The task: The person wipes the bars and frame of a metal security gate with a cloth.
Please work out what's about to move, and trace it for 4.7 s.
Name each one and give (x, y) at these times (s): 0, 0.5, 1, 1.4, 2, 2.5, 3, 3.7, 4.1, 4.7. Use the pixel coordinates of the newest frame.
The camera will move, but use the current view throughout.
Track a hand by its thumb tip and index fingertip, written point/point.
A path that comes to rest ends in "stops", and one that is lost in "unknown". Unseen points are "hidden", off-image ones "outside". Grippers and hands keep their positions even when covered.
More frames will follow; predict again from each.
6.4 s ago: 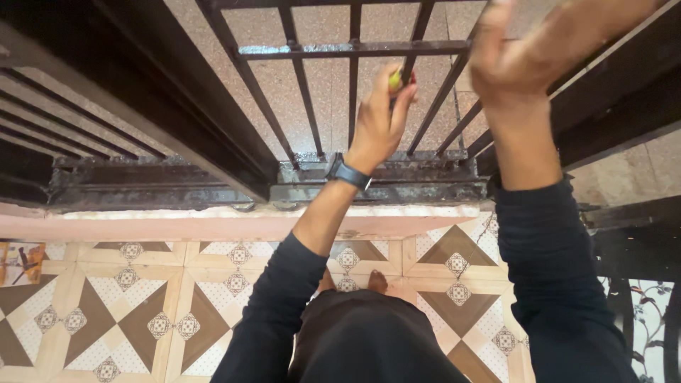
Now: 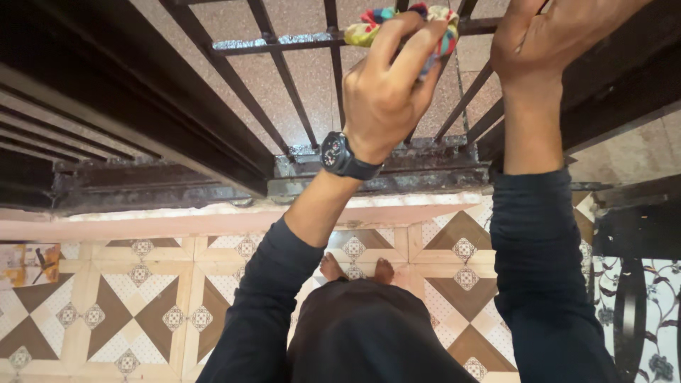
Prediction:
multicolored cloth: (410, 30) (398, 66) (431, 62) (416, 94) (447, 79) (415, 126) (408, 139) (481, 70) (440, 127) (443, 95)
left hand: (432, 55)/(439, 23) (422, 83)/(427, 59) (432, 65)/(420, 35) (415, 95)/(420, 71) (431, 56)/(451, 50) (406, 118)/(418, 116) (405, 134)/(409, 130) (420, 67)/(419, 35) (425, 52)/(425, 17) (433, 47)/(428, 24)

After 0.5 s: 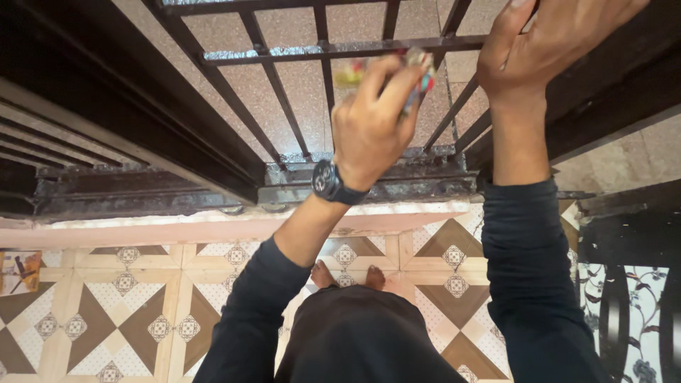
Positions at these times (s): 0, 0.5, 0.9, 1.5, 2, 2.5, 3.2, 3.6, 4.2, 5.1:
multicolored cloth: (392, 74) (424, 71) (409, 102) (439, 88) (408, 132) (401, 146) (473, 80) (433, 134) (436, 103) (498, 87)
left hand: (415, 91)/(419, 69) (425, 74)/(413, 45) (409, 103)/(413, 79) (424, 65)/(443, 59) (400, 125)/(412, 123) (399, 140)/(403, 136) (412, 77)/(411, 46) (418, 62)/(417, 29) (425, 57)/(421, 34) (420, 61)/(421, 37)
right hand: (523, 2)/outside (521, 1)/outside (524, 4)/outside (527, 8)/outside (529, 3)/outside (506, 13)/outside (466, 77)/(477, 53) (425, 131)/(432, 120) (444, 85)/(436, 74) (501, 93)/(509, 66)

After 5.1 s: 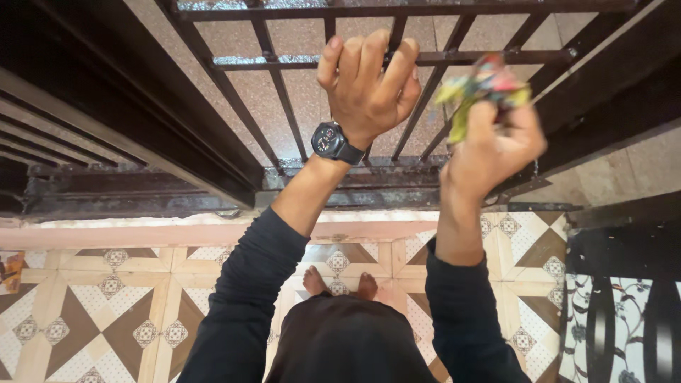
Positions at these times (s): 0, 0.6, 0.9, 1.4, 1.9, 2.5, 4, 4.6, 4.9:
multicolored cloth: (482, 90) (477, 39) (477, 34) (480, 58) (467, 46) (478, 49) (531, 28) (301, 43) (465, 46)
left hand: (409, 64)/(409, 42) (410, 60)/(410, 37) (413, 61)/(412, 39) (412, 59)/(410, 39) (409, 59)/(409, 39) (411, 60)/(410, 40) (410, 61)/(412, 42) (406, 89)/(404, 54) (414, 71)/(414, 48)
right hand: (485, 96)/(491, 70) (461, 22)/(468, 28) (455, 12)/(479, 31) (460, 50)/(482, 47) (488, 15)/(485, 11) (478, 41)/(482, 26) (569, 3)/outside (334, 39)/(298, 7) (506, 43)/(484, 19)

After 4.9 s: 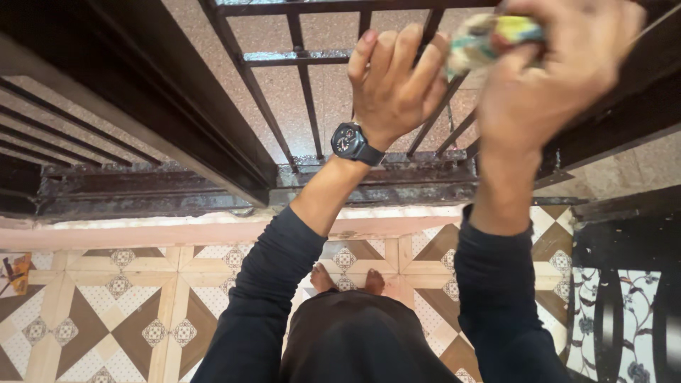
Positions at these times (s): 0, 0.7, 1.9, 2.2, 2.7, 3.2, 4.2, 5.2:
multicolored cloth: (496, 38) (526, 78) (470, 126) (445, 152) (530, 85) (451, 150) (421, 159) (455, 149)
left hand: (436, 65)/(438, 41) (444, 54)/(446, 30) (442, 55)/(450, 31) (444, 56)/(449, 30) (443, 55)/(449, 29) (442, 52)/(453, 19) stops
right hand: (537, 35)/(519, 10) (511, 66)/(530, 72) (472, 131)/(474, 118) (448, 151)/(450, 142) (542, 63)/(549, 60) (460, 145)/(464, 134) (422, 156)/(427, 144) (454, 150)/(459, 138)

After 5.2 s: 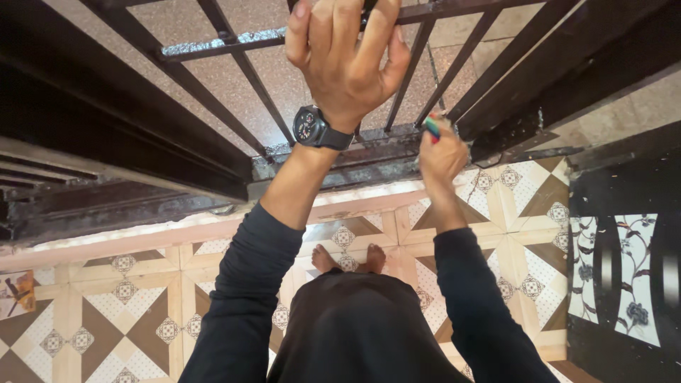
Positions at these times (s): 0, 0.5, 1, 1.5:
right hand: (431, 128)/(435, 115) (430, 131)/(433, 128) (425, 141)/(427, 134) (433, 151)/(438, 138)

